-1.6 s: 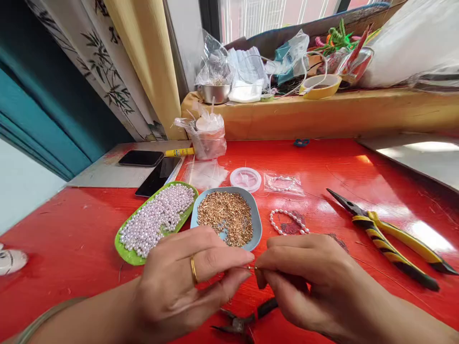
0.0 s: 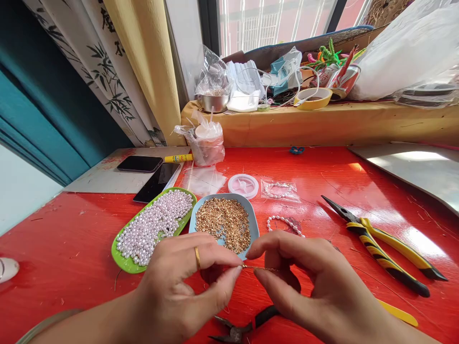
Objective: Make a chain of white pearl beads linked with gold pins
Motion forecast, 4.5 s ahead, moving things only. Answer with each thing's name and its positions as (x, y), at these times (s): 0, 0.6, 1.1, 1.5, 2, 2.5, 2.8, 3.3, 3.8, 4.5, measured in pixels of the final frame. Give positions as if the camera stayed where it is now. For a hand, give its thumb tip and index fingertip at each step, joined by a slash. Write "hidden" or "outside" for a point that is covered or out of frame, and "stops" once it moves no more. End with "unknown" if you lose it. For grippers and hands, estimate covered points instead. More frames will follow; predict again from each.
thin beading wire with gold end fitting: (246, 267) (246, 276) (246, 276) (245, 274) (243, 276) (242, 274) (238, 285) (240, 284) (237, 287) (230, 252)
left hand: (231, 263)/(245, 269) (238, 272)/(250, 286) (235, 272)/(247, 296) (237, 269)/(251, 286) (235, 269)/(245, 292) (240, 281)/(237, 259) (253, 294)/(242, 287) (243, 283)/(234, 289) (238, 288)/(236, 300) (234, 244)/(227, 250)
right hand: (259, 268)/(244, 266) (267, 271)/(249, 283) (261, 268)/(258, 285) (265, 272)/(251, 274) (260, 271)/(245, 281) (254, 271)/(245, 284) (242, 299)/(250, 308) (251, 277)/(247, 293) (245, 289)/(250, 303) (356, 235)/(375, 239)

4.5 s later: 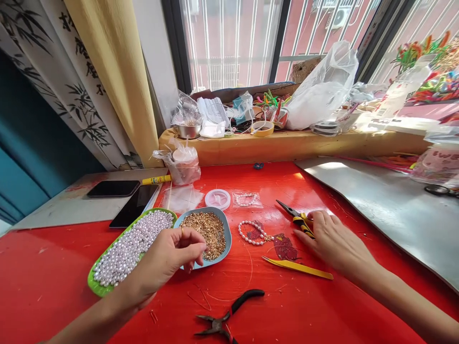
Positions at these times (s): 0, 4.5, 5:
yellow and black long-nose pliers: (303, 222) (278, 221) (278, 221)
thin beading wire with gold end fitting: (207, 250) (215, 260) (212, 257)
left hand: (209, 243)/(204, 249) (212, 262)/(212, 269) (211, 256)/(210, 265)

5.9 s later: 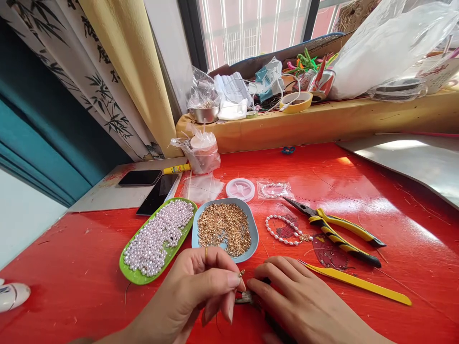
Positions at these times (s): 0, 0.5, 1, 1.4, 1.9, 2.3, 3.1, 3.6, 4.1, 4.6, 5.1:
small black-handled pliers: (252, 298) (257, 300) (264, 302) (264, 302) (264, 302) (264, 302) (248, 291) (259, 287) (322, 283) outside outside
thin beading wire with gold end fitting: (242, 274) (255, 294) (258, 304) (259, 308) (263, 313) (265, 311) (171, 231) (134, 279) (149, 271) (183, 239) (186, 298)
left hand: (239, 276)/(236, 288) (250, 293)/(245, 308) (253, 304)/(250, 314) (258, 316)/(249, 316) (256, 325)/(252, 323) (260, 321)/(252, 321) (174, 232)/(168, 233) (131, 284)/(128, 281) (142, 271)/(143, 275) (173, 238)/(177, 231) (181, 278)/(180, 226)
right hand: (261, 321)/(251, 297) (266, 311)/(243, 300) (275, 300)/(260, 303) (272, 300)/(259, 309) (279, 300)/(269, 320) (278, 297)/(265, 306) (264, 314)/(252, 302) (274, 298)/(272, 313) (315, 299)/(300, 305) outside outside/(244, 337)

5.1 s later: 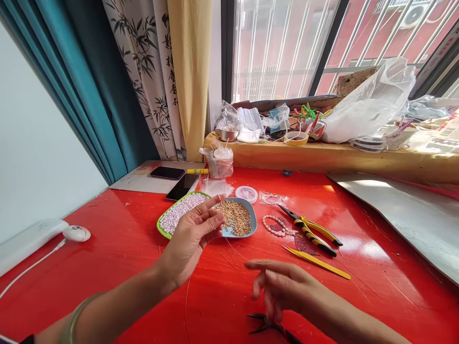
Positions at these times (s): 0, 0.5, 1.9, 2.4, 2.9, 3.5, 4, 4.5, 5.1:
yellow and black long-nose pliers: (306, 226) (306, 226) (306, 226) (306, 226) (304, 225) (294, 214) (273, 212) (276, 212) (278, 213)
thin beading wire with gold end fitting: (224, 226) (235, 207) (243, 205) (258, 190) (256, 181) (254, 180) (251, 178) (261, 196) (262, 200)
left hand: (226, 214)/(222, 196) (205, 214)/(202, 212) (224, 249)/(219, 261) (262, 201)/(262, 195) (256, 184)/(254, 182) (255, 186)/(251, 184) (253, 182)/(250, 182) (263, 201)/(261, 199) (264, 205)/(265, 201)
right hand: (263, 266)/(246, 262) (285, 204)/(282, 214) (275, 147)/(273, 159) (256, 181)/(256, 197) (302, 232)/(314, 236) (298, 217)/(280, 225) (282, 218)/(284, 238) (284, 220)/(283, 238) (277, 225)/(272, 228)

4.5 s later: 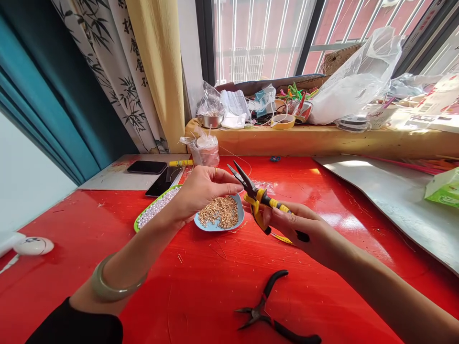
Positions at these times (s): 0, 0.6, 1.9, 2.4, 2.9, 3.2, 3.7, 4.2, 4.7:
yellow and black long-nose pliers: (260, 201) (263, 202) (286, 202) stops
thin beading wire with gold end fitting: (243, 184) (245, 189) (229, 165) (226, 186) (221, 182) (222, 181) (209, 191) (222, 206) (225, 210)
left hand: (246, 190)/(244, 188) (247, 194)/(248, 190) (227, 164)/(227, 163) (207, 148)/(206, 146) (184, 145)/(181, 143) (188, 147)/(186, 145) (209, 186)/(205, 184) (223, 205)/(218, 203) (226, 206)/(221, 209)
right hand: (269, 209)/(268, 228) (261, 216)/(258, 218) (284, 202)/(282, 196) (243, 220)/(234, 227) (247, 213)/(236, 216) (248, 209)/(240, 211) (267, 217)/(264, 218) (221, 210)/(215, 210) (230, 215)/(224, 218)

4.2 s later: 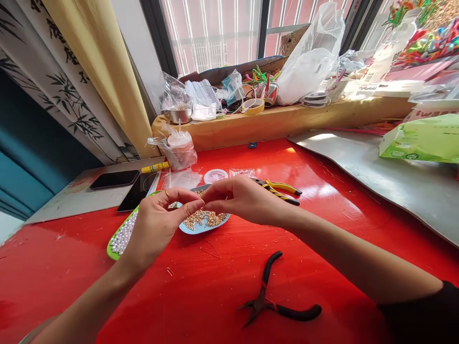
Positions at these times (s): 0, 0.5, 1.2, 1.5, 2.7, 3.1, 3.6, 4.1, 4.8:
thin beading wire with gold end fitting: (203, 204) (207, 207) (211, 208) (211, 211) (202, 225) (202, 223) (203, 224) (199, 222) (187, 206)
left hand: (203, 203)/(199, 201) (207, 203)/(204, 207) (164, 212)/(170, 209) (166, 214)/(168, 216) (195, 214)/(192, 211) (195, 212)/(194, 211) (198, 220)/(197, 215) (200, 221)/(197, 216) (175, 190)/(175, 192)
right hand: (202, 209)/(197, 209) (214, 212)/(207, 216) (210, 208)/(216, 214) (209, 211)/(214, 215) (211, 221)/(207, 233) (210, 221)/(207, 234) (212, 222)/(208, 235) (206, 221)/(203, 232) (203, 223)/(201, 224)

